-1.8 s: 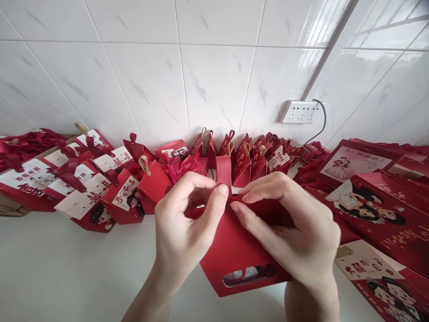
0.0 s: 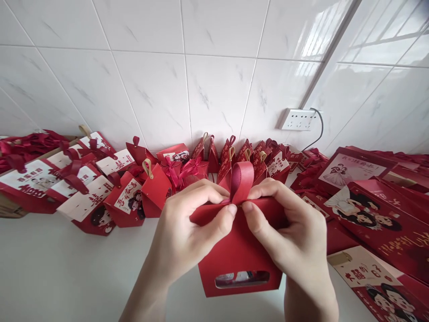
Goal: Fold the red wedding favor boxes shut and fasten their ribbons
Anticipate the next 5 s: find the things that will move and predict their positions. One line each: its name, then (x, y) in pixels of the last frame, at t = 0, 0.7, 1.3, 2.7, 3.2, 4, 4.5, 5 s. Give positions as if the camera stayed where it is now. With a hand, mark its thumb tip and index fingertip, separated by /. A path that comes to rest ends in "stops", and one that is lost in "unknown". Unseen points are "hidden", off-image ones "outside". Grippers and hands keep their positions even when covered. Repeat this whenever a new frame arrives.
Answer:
plain red favor box with window: (239, 247) (239, 244) (242, 246) (246, 243) (240, 246) (224, 243) (225, 243) (234, 212)
left hand: (229, 204)/(227, 217) (227, 200)/(229, 206) (225, 204)/(227, 213) (262, 218)/(248, 212) (254, 215)/(249, 218) (214, 180)/(214, 199) (215, 182)/(213, 204) (196, 173)/(198, 161)

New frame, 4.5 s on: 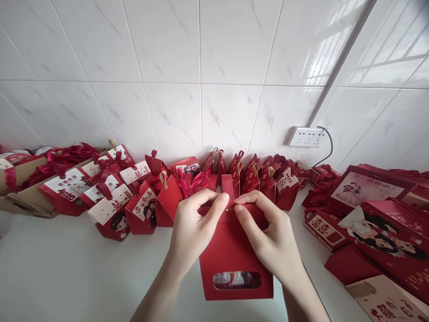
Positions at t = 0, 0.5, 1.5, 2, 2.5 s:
plain red favor box with window: (235, 250) (243, 223) (264, 201) hidden (332, 260)
left hand: (226, 194)/(224, 214) (210, 185)/(211, 174) (264, 234)/(199, 181) unknown
right hand: (238, 205)/(234, 207) (266, 186)/(257, 189) unknown

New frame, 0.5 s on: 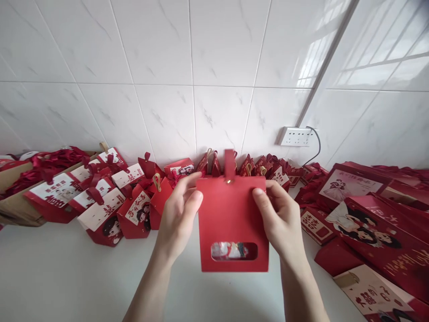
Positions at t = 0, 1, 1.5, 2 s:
plain red favor box with window: (233, 224) (250, 202) hidden (306, 255)
left hand: (201, 189)/(203, 177) (252, 233)/(187, 186) unknown

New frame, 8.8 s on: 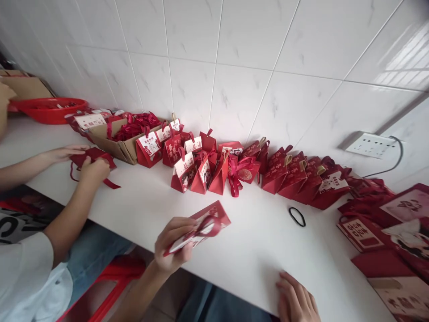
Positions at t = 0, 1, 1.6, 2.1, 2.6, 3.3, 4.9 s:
red favor box with white bride-and-groom flap: (201, 227) (298, 228) (319, 214) (324, 214) (321, 212) (318, 215) hidden
left hand: (189, 239)/(192, 230) (294, 201)/(288, 197) (313, 178)/(307, 188) (321, 182)/(313, 192) (323, 183)/(314, 193) (321, 180)/(313, 187) outside/(5, 254)
right hand: (280, 293)/(275, 286) (310, 197)/(302, 190) (319, 189)/(325, 191) (326, 193)/(335, 197) (324, 195)/(333, 198) (317, 198)/(326, 200) unknown

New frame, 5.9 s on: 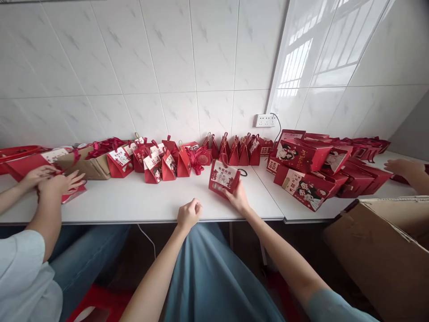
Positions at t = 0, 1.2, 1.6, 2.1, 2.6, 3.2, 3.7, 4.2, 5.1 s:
red favor box with white bride-and-groom flap: (224, 179) (220, 183) (223, 185) (221, 187) (220, 189) (221, 188) (217, 176) (221, 188) (216, 154)
left hand: (202, 205)/(199, 201) (189, 187)/(191, 186) (118, 162)/(124, 147) (198, 174)/(198, 175) (203, 183)/(204, 181) (174, 146)/(176, 138) (214, 180)/(201, 186) (212, 143)/(214, 145) (213, 137)/(212, 138)

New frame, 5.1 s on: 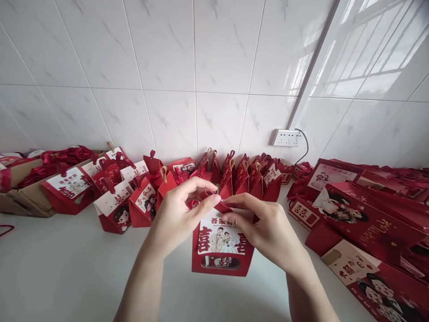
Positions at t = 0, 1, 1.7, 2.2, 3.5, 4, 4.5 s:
red favor box with white bride-and-groom flap: (223, 241) (234, 262) (240, 260) (239, 259) (244, 262) (240, 262) (240, 265)
left hand: (218, 195)/(216, 193) (229, 204)/(243, 200) (229, 211)/(241, 183) (228, 208)/(242, 180) (233, 208)/(243, 180) (231, 212)/(247, 186) (230, 216)/(249, 190)
right hand: (225, 214)/(222, 209) (246, 209)/(240, 207) (248, 218)/(244, 218) (249, 219)/(245, 220) (248, 213)/(248, 211) (245, 213)/(244, 213) (243, 218)/(244, 221)

